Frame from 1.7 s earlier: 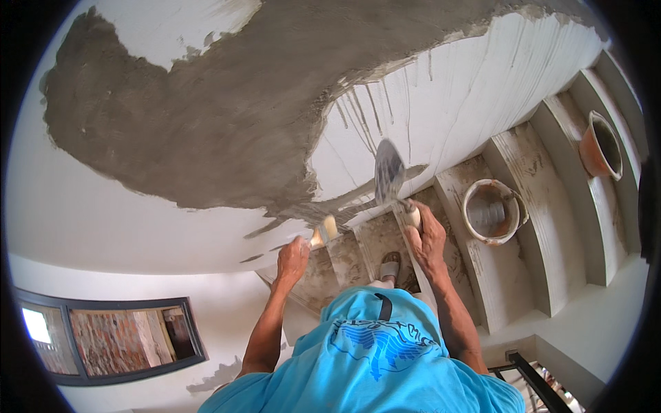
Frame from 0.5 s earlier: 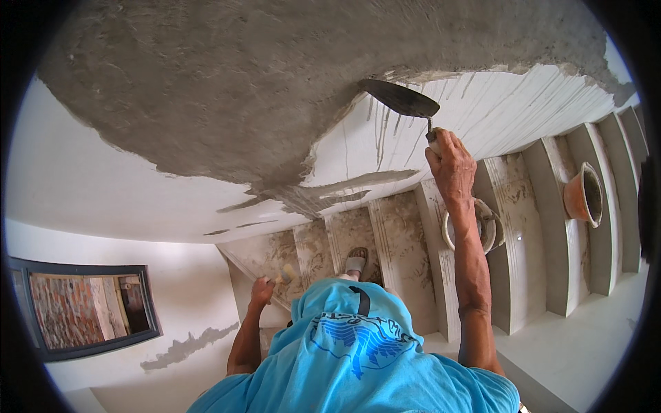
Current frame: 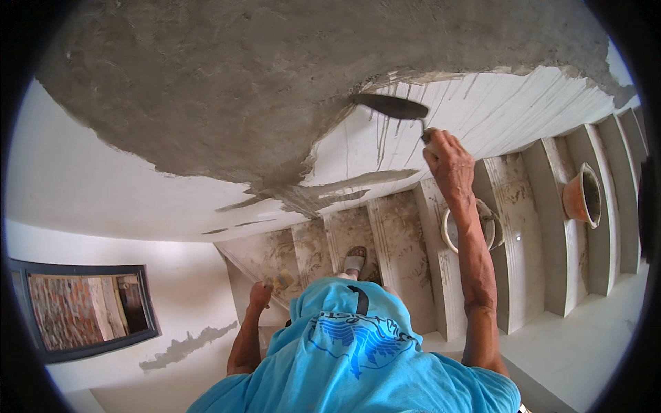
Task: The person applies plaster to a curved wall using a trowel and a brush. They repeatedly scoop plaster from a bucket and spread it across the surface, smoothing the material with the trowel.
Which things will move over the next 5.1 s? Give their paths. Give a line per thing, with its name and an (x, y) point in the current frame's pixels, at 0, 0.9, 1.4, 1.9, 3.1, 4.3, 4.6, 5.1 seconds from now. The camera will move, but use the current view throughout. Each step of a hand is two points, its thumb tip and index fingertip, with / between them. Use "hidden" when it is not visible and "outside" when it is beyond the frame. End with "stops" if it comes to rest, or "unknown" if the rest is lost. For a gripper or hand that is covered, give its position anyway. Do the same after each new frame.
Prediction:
metal trowel with wooden handle: (399, 109) (367, 141) (416, 151) (484, 107) (458, 109) (416, 115) (395, 121) (393, 116)
right hand: (428, 151)/(432, 135) (407, 167)/(407, 153) (419, 184)/(425, 175) (465, 141)/(468, 140) (447, 150)/(453, 144) (413, 159)/(420, 155) (403, 161)/(410, 157) (405, 157)/(412, 155)

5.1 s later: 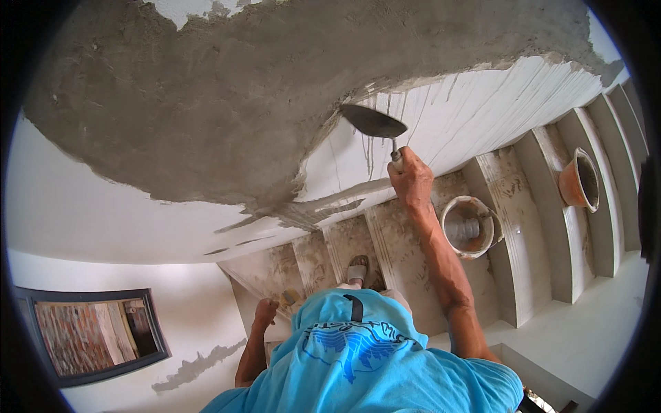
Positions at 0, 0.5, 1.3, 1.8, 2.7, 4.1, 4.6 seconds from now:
metal trowel with wooden handle: (379, 126) (353, 147) (359, 146) (348, 191) (429, 306) (434, 312) (437, 290)
wooden paintbrush: (285, 299) (287, 300) (285, 302) (285, 301) (447, 233) (467, 230) (398, 212)
left hand: (277, 303)/(277, 309) (279, 305)/(278, 311) (277, 306)/(277, 311) (276, 306)/(275, 312) (435, 233)/(429, 231) (455, 226)/(452, 229) (371, 224)/(370, 225)
right hand: (395, 165)/(401, 163) (387, 172)/(389, 170) (385, 175)/(389, 172) (376, 211)/(376, 204) (414, 328)/(415, 328) (417, 333)/(419, 328) (424, 316)/(427, 309)

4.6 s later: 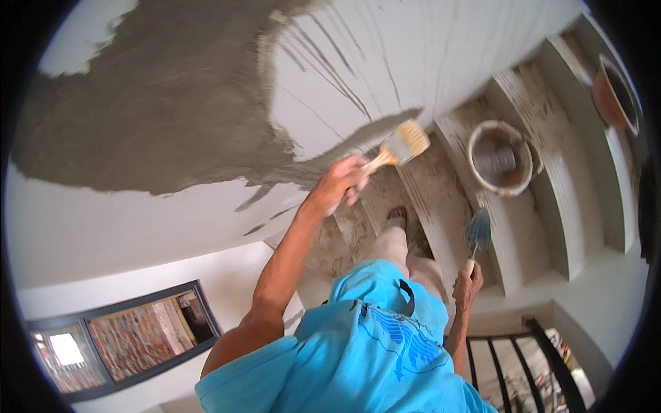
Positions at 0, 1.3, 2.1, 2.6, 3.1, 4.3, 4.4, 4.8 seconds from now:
metal trowel with wooden handle: (477, 237) (427, 195) (433, 206) (387, 179) (333, 156) (279, 149) (292, 149) (347, 160)
wooden paintbrush: (398, 149) (266, 228) (273, 222) (195, 130) (206, 200) (278, 273) (274, 260) (190, 156)
left hand: (366, 169)/(369, 170) (262, 244)/(257, 244) (257, 237)/(252, 236) (169, 150)/(167, 141) (189, 213)/(187, 204) (266, 274)/(269, 276) (260, 265)/(263, 267) (169, 174)/(175, 159)
right hand: (464, 270)/(468, 260) (443, 244)/(439, 233) (444, 247)/(441, 235) (397, 219)/(397, 204) (337, 203)/(341, 181) (300, 178)/(306, 171) (307, 184)/(313, 176) (347, 195)/(355, 190)

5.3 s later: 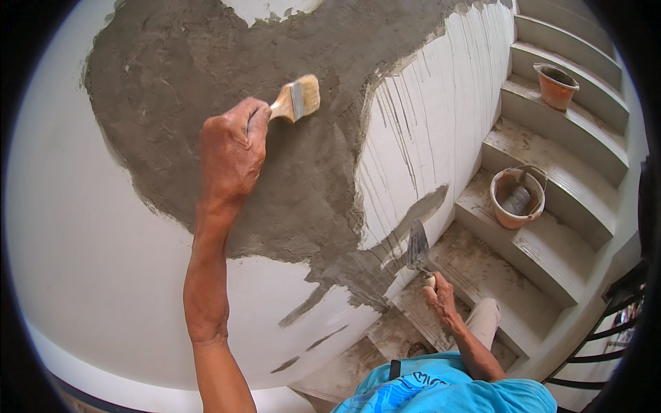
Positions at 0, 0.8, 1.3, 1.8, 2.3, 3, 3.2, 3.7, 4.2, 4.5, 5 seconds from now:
metal trowel with wooden handle: (419, 253) (389, 182) (355, 161) (364, 127) (362, 120) (340, 166) (361, 85) (356, 71) (375, 112) (350, 191) (364, 157)
wooden paintbrush: (291, 101) (277, 165) (308, 368) (322, 390) (324, 382) (334, 388) (333, 389) (332, 386) stops
left hand: (266, 106)/(267, 116) (255, 184)/(256, 179) (296, 369)/(295, 370) (310, 388)/(307, 393) (313, 382)/(312, 386) (319, 386)/(318, 389) (323, 386)/(319, 387) (321, 383)/(320, 385) (319, 390)/(321, 392) (323, 393)/(325, 395) (324, 392)/(325, 393)
right hand: (424, 288)/(430, 283) (410, 228)/(412, 205) (387, 195)/(390, 184) (394, 175)/(399, 164) (394, 167)/(398, 156) (379, 188)/(384, 179) (386, 136)/(393, 130) (381, 121)/(389, 116) (395, 155)/(399, 149) (387, 205)/(391, 196) (399, 182)/(401, 171)

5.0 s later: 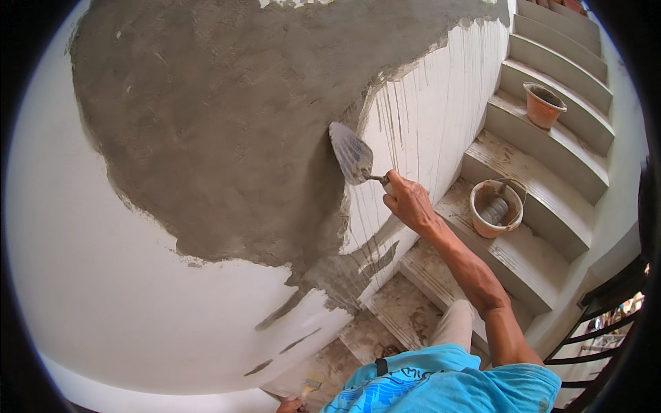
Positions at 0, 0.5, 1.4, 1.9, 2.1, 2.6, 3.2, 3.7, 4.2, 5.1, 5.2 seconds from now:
metal trowel with wooden handle: (356, 159) (366, 144) (360, 191) (356, 183) (366, 144) (437, 267) (462, 289) (462, 291) (460, 293) (373, 156) (369, 109)
wooden paintbrush: (309, 386) (312, 378) (315, 381) (314, 371) (299, 345) (386, 255) (485, 199) (489, 199) (494, 199) (288, 17) (301, 13)
left hand: (303, 395)/(303, 395) (304, 397)/(304, 397) (304, 395)/(305, 400) (302, 388)/(305, 394) (290, 366)/(296, 366) (365, 272)/(369, 272) (480, 199)/(478, 198) (481, 207)/(477, 206) (478, 205)/(480, 210) (242, 12)/(237, 27) (259, 3)/(250, 15)
right hand: (391, 187)/(394, 176) (402, 178)/(405, 167) (403, 208)/(405, 199) (390, 212)/(392, 203) (390, 189)/(395, 183) (432, 303)/(437, 295) (457, 321)/(460, 306) (459, 323)/(463, 304) (455, 320)/(458, 304) (393, 218)/(392, 185) (379, 174)/(383, 135)

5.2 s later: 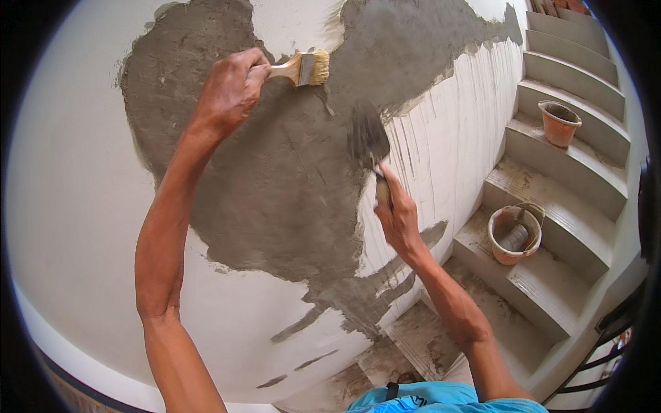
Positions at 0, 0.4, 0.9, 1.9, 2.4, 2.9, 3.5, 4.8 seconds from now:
metal trowel with wooden handle: (371, 146) (309, 149) (320, 125) (368, 171) (317, 191) (309, 179) (323, 143) (301, 158)
wooden paintbrush: (301, 69) (236, 65) (189, 179) (315, 106) (219, 160) (228, 277) (298, 368) (307, 407)
left hand: (266, 64)/(261, 72) (196, 70)/(196, 78) (142, 203)/(155, 207) (297, 90)/(288, 93) (177, 164)/(181, 174) (191, 296)/(195, 295) (281, 369)/(281, 370) (294, 404)/(291, 405)
right hand: (382, 204)/(383, 169) (339, 199)/(331, 166) (354, 174)/(353, 161) (377, 218)/(383, 207) (348, 229)/(351, 217) (349, 214)/(347, 204) (356, 189)/(356, 178) (344, 191)/(345, 181)

